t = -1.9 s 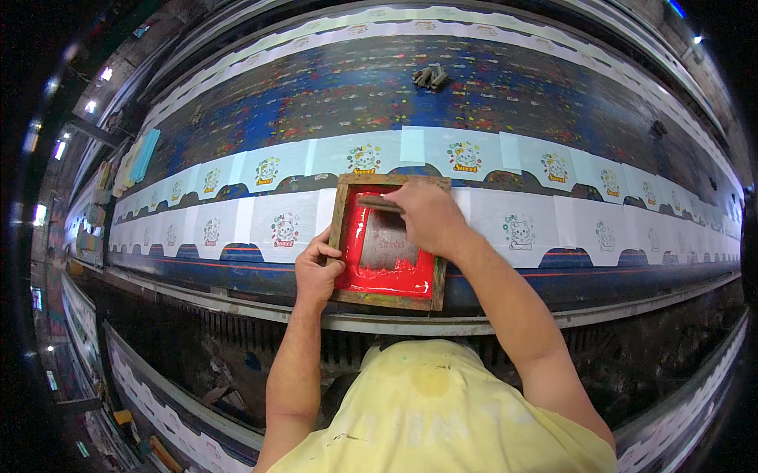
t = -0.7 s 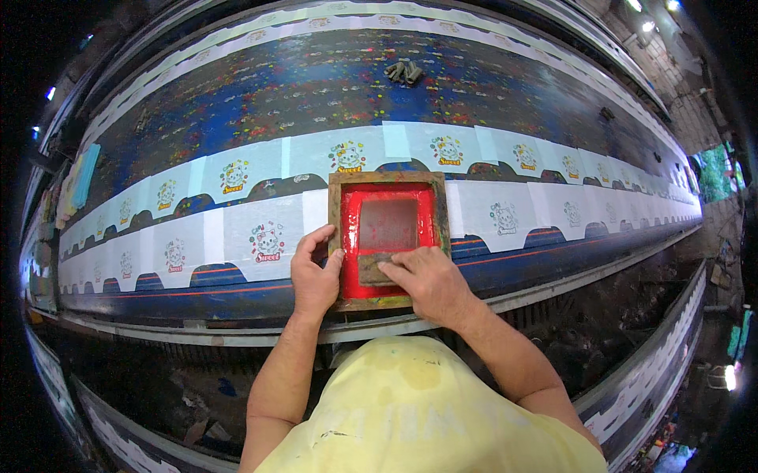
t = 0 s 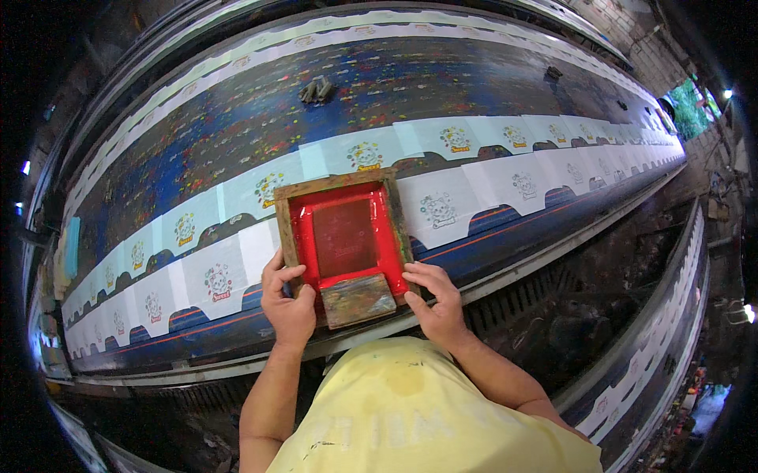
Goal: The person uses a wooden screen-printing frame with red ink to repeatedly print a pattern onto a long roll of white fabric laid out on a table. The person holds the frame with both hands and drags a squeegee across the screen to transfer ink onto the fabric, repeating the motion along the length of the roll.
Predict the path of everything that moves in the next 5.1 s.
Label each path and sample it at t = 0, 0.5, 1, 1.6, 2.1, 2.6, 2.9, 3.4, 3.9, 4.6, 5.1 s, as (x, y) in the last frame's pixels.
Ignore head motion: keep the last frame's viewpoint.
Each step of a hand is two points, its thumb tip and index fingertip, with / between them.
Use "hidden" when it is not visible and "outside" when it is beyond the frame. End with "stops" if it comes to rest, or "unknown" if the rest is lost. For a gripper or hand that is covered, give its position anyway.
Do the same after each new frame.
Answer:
wooden screen-printing frame with red ink: (346, 242) (437, 219) (440, 218) (436, 219) (426, 221) (431, 222) (434, 216) (441, 218) (436, 219) (516, 195) (521, 195)
small wooden squeegee: (358, 300) (448, 267) (453, 264) (454, 263) (454, 242) (437, 210) (460, 259) (438, 195) (452, 265) (529, 237) (535, 234)
left hand: (306, 285)/(303, 270) (395, 256)/(391, 242) (398, 255)/(398, 246) (402, 254)/(400, 245) (383, 243)/(376, 230) (385, 244)/(381, 231) (391, 243)/(386, 228) (397, 239)/(390, 222) (401, 249)/(396, 229) (483, 225)/(486, 214) (491, 226)/(491, 214)
right hand: (408, 294)/(407, 276) (490, 265)/(490, 247) (491, 264)/(491, 250) (477, 280)/(466, 265) (473, 242)/(456, 234) (455, 218)/(439, 206) (478, 261)/(461, 253) (459, 201)/(438, 190) (472, 279)/(459, 263) (552, 235)/(552, 219) (561, 232)/(560, 218)

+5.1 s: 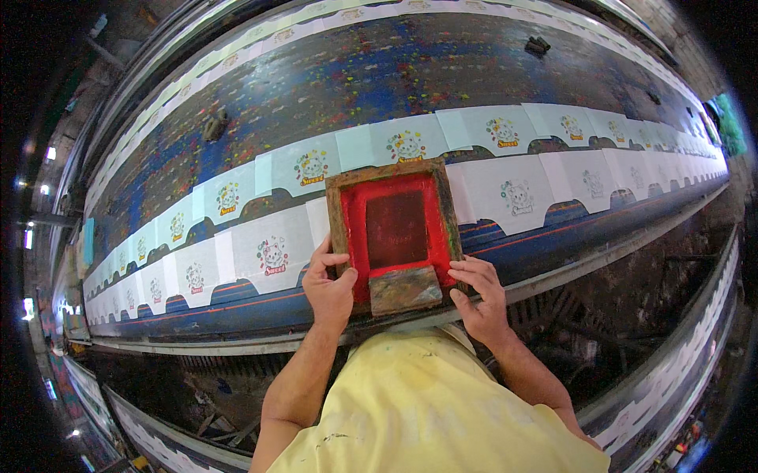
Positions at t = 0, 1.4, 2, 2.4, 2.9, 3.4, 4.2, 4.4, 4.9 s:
wooden screen-printing frame with red ink: (396, 234) (394, 232) (395, 234) (399, 231) (400, 231) (399, 232) (515, 206) stops
small wooden squeegee: (405, 290) (399, 263) (402, 269) (395, 211) (400, 264) (407, 289) (522, 257) stops
left hand: (352, 271)/(346, 259) (344, 259)/(340, 247) (342, 255)/(325, 231) (347, 251)/(332, 228) (351, 253)/(338, 230) (353, 266)/(348, 244) (470, 243)/(470, 226) (469, 242)/(469, 225) (475, 235)/(476, 223)
right hand: (451, 292)/(452, 273) (423, 266)/(400, 251) (416, 282)/(398, 268) (421, 216)/(396, 203) (421, 274)/(396, 259) (447, 298)/(444, 272) (558, 270)/(562, 247) (559, 270)/(563, 247) (546, 277)/(549, 254)

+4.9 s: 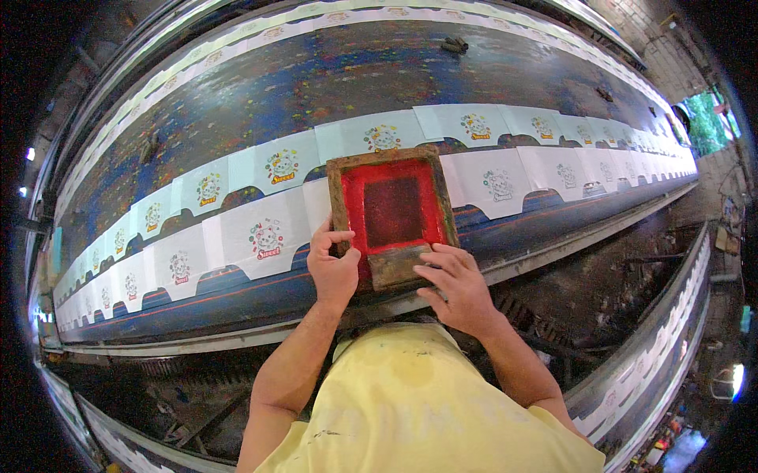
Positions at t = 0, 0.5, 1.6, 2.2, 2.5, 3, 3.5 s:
wooden screen-printing frame with red ink: (392, 218) (393, 215) (390, 215) (392, 217) (392, 216) (415, 207) (496, 194)
small wooden squeegee: (402, 267) (395, 223) (404, 253) (392, 212) (400, 263) (425, 263) (507, 240)
left hand: (352, 248)/(349, 236) (345, 235)/(338, 220) (338, 241)/(332, 222) (342, 236)/(334, 216) (347, 239)/(340, 217) (366, 242)/(367, 225) (457, 224)/(459, 211)
right hand: (424, 291)/(420, 267) (424, 222)/(403, 209) (421, 262)/(401, 249) (412, 222)/(388, 207) (419, 275)/(395, 260) (467, 262)/(469, 239) (537, 243)/(540, 225)

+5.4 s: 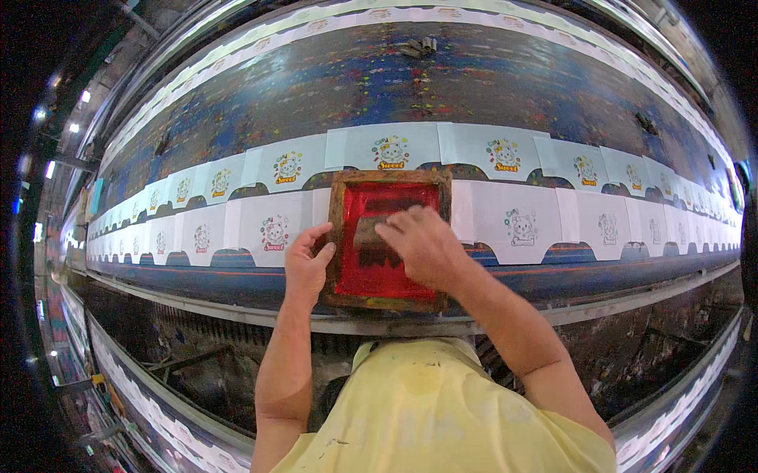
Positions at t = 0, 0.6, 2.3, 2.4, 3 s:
wooden screen-printing frame with red ink: (388, 240) (393, 235) (517, 236) stops
small wooden squeegee: (385, 231) (390, 202) (513, 285) (514, 286) (521, 280)
left hand: (333, 247)/(329, 225) (339, 240)/(337, 219) (461, 255)/(465, 238) (462, 255)/(466, 237) (467, 248)/(470, 233)
right hand: (404, 249)/(385, 231) (415, 214)/(394, 197) (549, 314)/(557, 291) stops

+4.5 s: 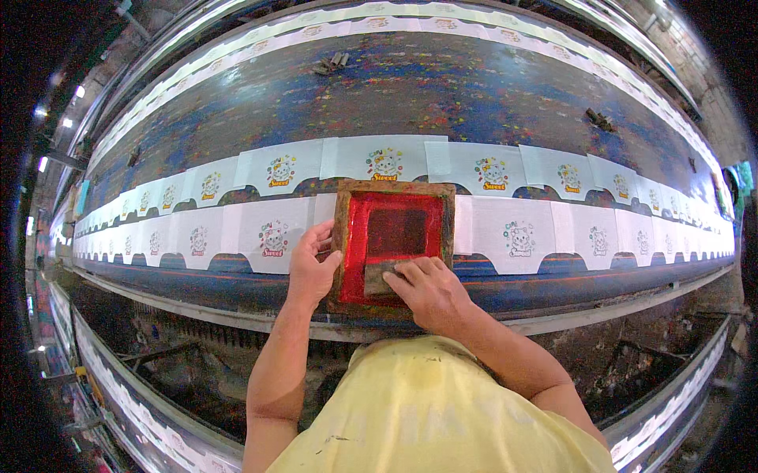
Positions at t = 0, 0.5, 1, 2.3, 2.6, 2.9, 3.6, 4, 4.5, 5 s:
wooden screen-printing frame with red ink: (392, 246) (396, 248) (397, 244) (515, 245) (517, 246) (519, 248) (509, 244) (503, 247) (500, 246) (507, 247)
small wooden squeegee: (393, 279) (399, 212) (389, 294) (511, 292) (511, 293) (515, 293) (519, 275) (518, 217) (519, 293) (518, 220)
left hand: (338, 254)/(331, 222) (344, 250)/(341, 221) (346, 249)/(339, 223) (459, 263)/(461, 248) (461, 263)/(463, 251) (467, 263)/(467, 249) (466, 263)/(467, 253) (462, 262)/(462, 247) (458, 255)/(454, 232) (460, 253)/(459, 231)
right hand: (403, 294)/(389, 275) (421, 222)/(398, 203) (406, 312)/(383, 289) (542, 319)/(550, 296) (544, 315)/(553, 295) (535, 320)/(541, 303) (538, 280)/(525, 266) (529, 231)/(516, 213) (529, 301)/(518, 286) (533, 233)/(517, 215)

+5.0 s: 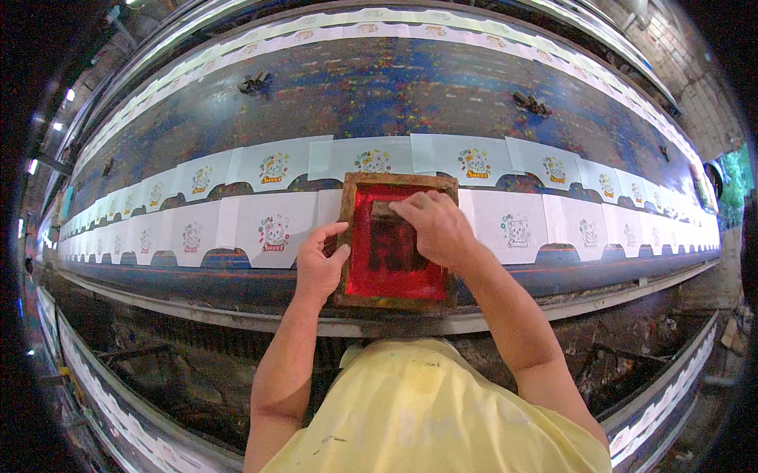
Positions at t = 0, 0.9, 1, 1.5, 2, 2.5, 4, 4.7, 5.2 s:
wooden screen-printing frame with red ink: (398, 241) (399, 237) (411, 238) (512, 238) (514, 239) (487, 233) (510, 239) stops
small wooden squeegee: (398, 210) (396, 290) (410, 292) (514, 285) (512, 285) (474, 278) (520, 271) (518, 250) (517, 213)
left hand: (345, 249)/(342, 226) (346, 256)/(349, 233) (357, 257)/(360, 238) (465, 256)/(471, 242) (463, 255)/(465, 243) (446, 253)/(440, 233) (471, 256)/(470, 242) stops
right hand: (419, 224)/(396, 205) (424, 303)/(430, 276) (449, 303)/(457, 277) (541, 297)/(547, 276) (545, 300)/(551, 279) (583, 302)/(593, 284) (538, 280)/(524, 262) (530, 269)/(519, 247) (535, 223)/(520, 206)

